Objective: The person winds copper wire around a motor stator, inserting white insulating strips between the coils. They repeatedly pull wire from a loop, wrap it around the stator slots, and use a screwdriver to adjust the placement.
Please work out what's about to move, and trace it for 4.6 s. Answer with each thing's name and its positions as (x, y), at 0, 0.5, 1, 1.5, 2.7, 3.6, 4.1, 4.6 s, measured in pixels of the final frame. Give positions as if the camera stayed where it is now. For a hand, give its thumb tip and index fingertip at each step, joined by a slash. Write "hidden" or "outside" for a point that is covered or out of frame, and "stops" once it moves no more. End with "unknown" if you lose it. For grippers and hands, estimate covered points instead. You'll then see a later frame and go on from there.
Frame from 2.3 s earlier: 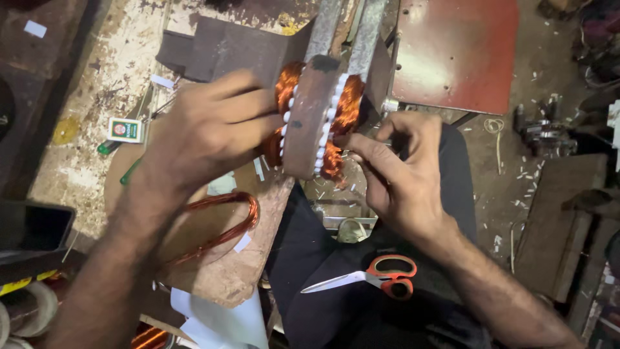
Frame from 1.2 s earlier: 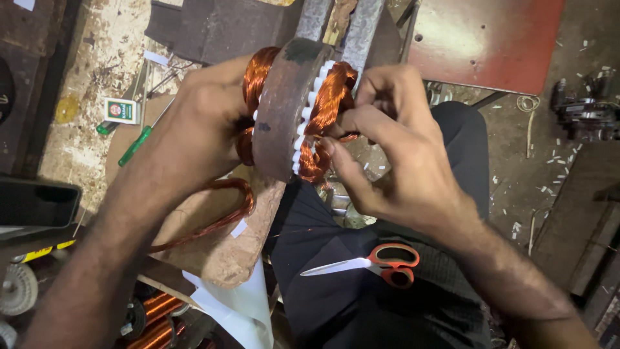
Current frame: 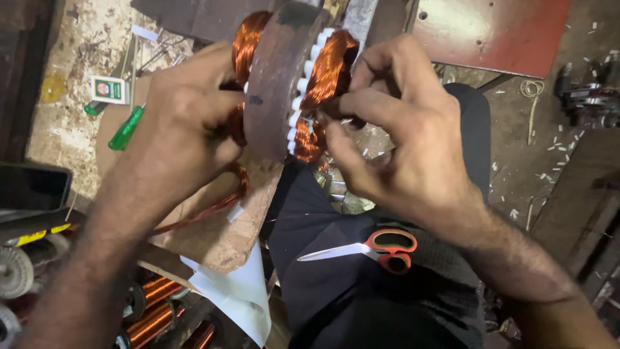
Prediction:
white insulating strip: hidden hidden hidden hidden (251, 259) (335, 322) (376, 220) (319, 120)
left hand: (265, 112)/(272, 106) (232, 90)/(256, 90) (235, 153)/(216, 111) (175, 260)/(167, 265) (246, 281)/(220, 254) (320, 313)/(323, 312) (229, 228)/(234, 233) (237, 89)/(198, 40)
right hand: (335, 126)/(340, 100) (357, 132)/(314, 109) (330, 140)/(337, 117) (227, 257)/(220, 252) (273, 255)/(266, 236) (350, 325)/(340, 318) (393, 226)/(395, 216) (345, 137)/(340, 115)

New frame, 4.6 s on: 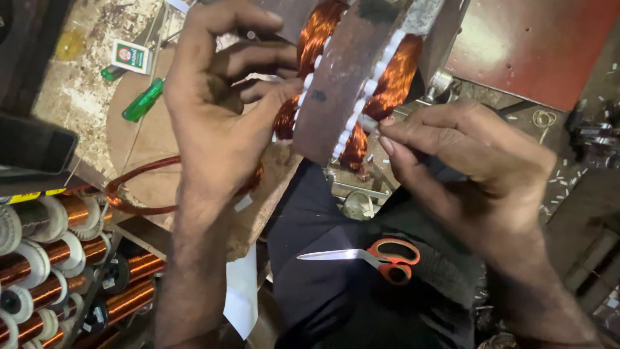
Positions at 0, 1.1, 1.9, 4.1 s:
left hand: (288, 81)/(263, 26) (301, 94)/(293, 49) (302, 92)/(308, 89) unknown
right hand: (392, 145)/(393, 123) (402, 144)/(395, 127) (406, 117)/(415, 116) unknown

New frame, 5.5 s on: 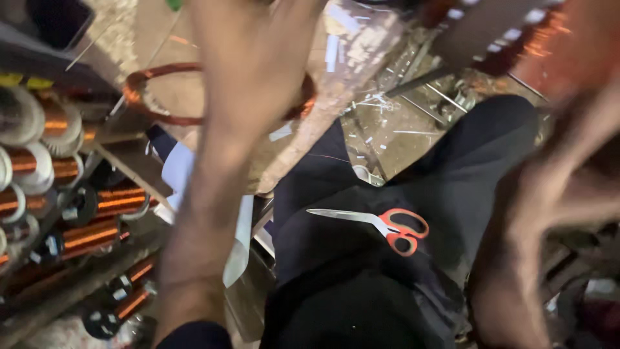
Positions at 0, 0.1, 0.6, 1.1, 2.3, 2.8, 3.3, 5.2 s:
motor stator with copper windings: (489, 29) (489, 29) (489, 29) (489, 29) (489, 29) (489, 29) (489, 29) outside
white insulating strip: hidden hidden (287, 60) (371, 166) hidden hidden hidden hidden
metal vise handle: (418, 83) (418, 83) (418, 83) (418, 83) (418, 83) (418, 83) (418, 83) (547, 51)
left hand: outside (200, 55)/(181, 46) (342, 197)/(328, 186) (351, 174)/(357, 150) unknown
right hand: (508, 93)/(520, 71) (412, 128)/(412, 113) (307, 68)/(295, 56) (387, 174)/(394, 153) (580, 76)/(608, 70) (566, 39)/(596, 33) (555, 28)/(567, 28) (612, 14)/outside

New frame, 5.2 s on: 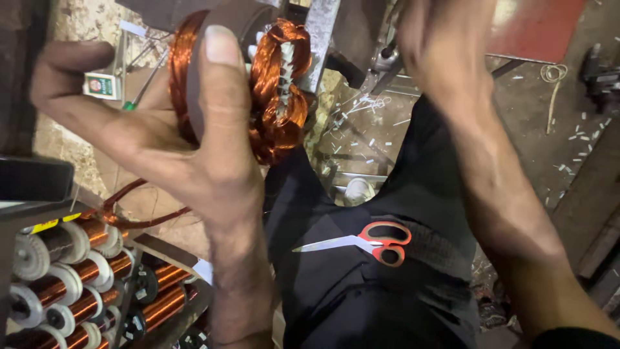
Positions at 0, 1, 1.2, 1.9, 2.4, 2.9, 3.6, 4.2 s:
motor stator with copper windings: (242, 85) (232, 129) (293, 113) (306, 31) stops
metal vise handle: (389, 44) (409, 1) hidden hidden hidden hidden hidden (355, 73)
left hand: (181, 45)/(90, 5) (133, 152)/(84, 63) (205, 187)/(136, 87) (206, 84)/(126, 51) (242, 139)/(119, 60) (236, 151)/(69, 105) (228, 132)/(136, 137) (188, 100)/(130, 87)
right hand: outside outside outside (302, 138)/(308, 93) (271, 141)/(276, 100) (264, 122)/(268, 91) (252, 118)/(265, 90) (278, 103)/(306, 98)

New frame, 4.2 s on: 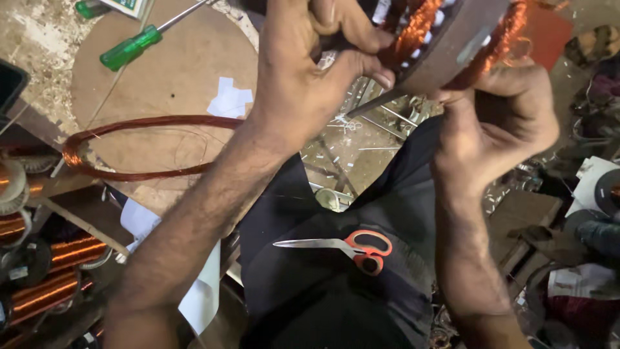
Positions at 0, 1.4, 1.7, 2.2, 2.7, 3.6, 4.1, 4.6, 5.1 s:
green-handled screwdriver: (141, 42) (141, 42) (160, 44) (125, 102) (451, 123) (406, 74) (412, 105) (400, 110) (391, 89)
left hand: (365, 51)/(338, 14) (163, 47)/(139, 9) (149, 53)/(134, 26) (131, 132)/(98, 116) (348, 115)/(300, 68) (369, 133)/(320, 3) (376, 115)/(336, 45) (384, 121)/(338, 63) (372, 121)/(326, 68)
right hand: (449, 81)/(471, 86) (458, 67)/(477, 47) (427, 183)/(456, 152) (439, 241)/(414, 205) (453, 151)/(477, 110) (476, 123)/(454, 76) (461, 136)/(457, 109) (446, 142)/(436, 123) (471, 133)/(438, 95)

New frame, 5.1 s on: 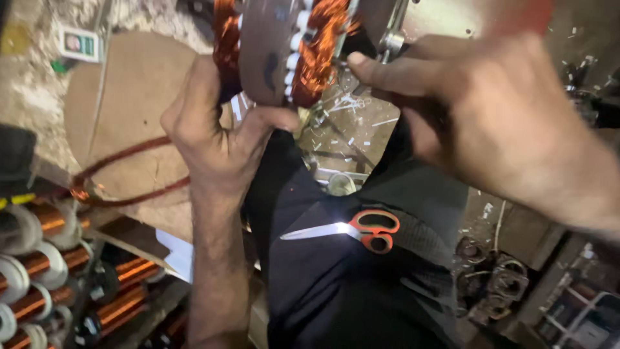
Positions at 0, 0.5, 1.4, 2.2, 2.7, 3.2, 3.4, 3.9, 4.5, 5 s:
green-handled screwdriver: (343, 64) (414, 50) (186, 33) stops
copper wire loop: (145, 173) (145, 173) (145, 173) (131, 167) (111, 141) (167, 99) (219, 188) (272, 209) (323, 218) (311, 145)
left hand: (301, 114)/(241, 68) (145, 121)/(98, 99) (100, 206)/(89, 187) (117, 212)/(97, 204) (134, 203)/(110, 190) (116, 209)/(96, 207) (239, 184)/(213, 169) (159, 179)/(150, 160) (264, 301)/(261, 291) (156, 172)/(231, 207)
right hand: (420, 100)/(371, 66) (419, 98)/(409, 73) (182, 245)/(162, 241) (127, 175)/(130, 161) (100, 154)/(108, 142) (186, 156)/(166, 113) (286, 219)/(288, 186) (369, 224)/(364, 212) (366, 155)/(363, 153) (371, 107)/(372, 98)

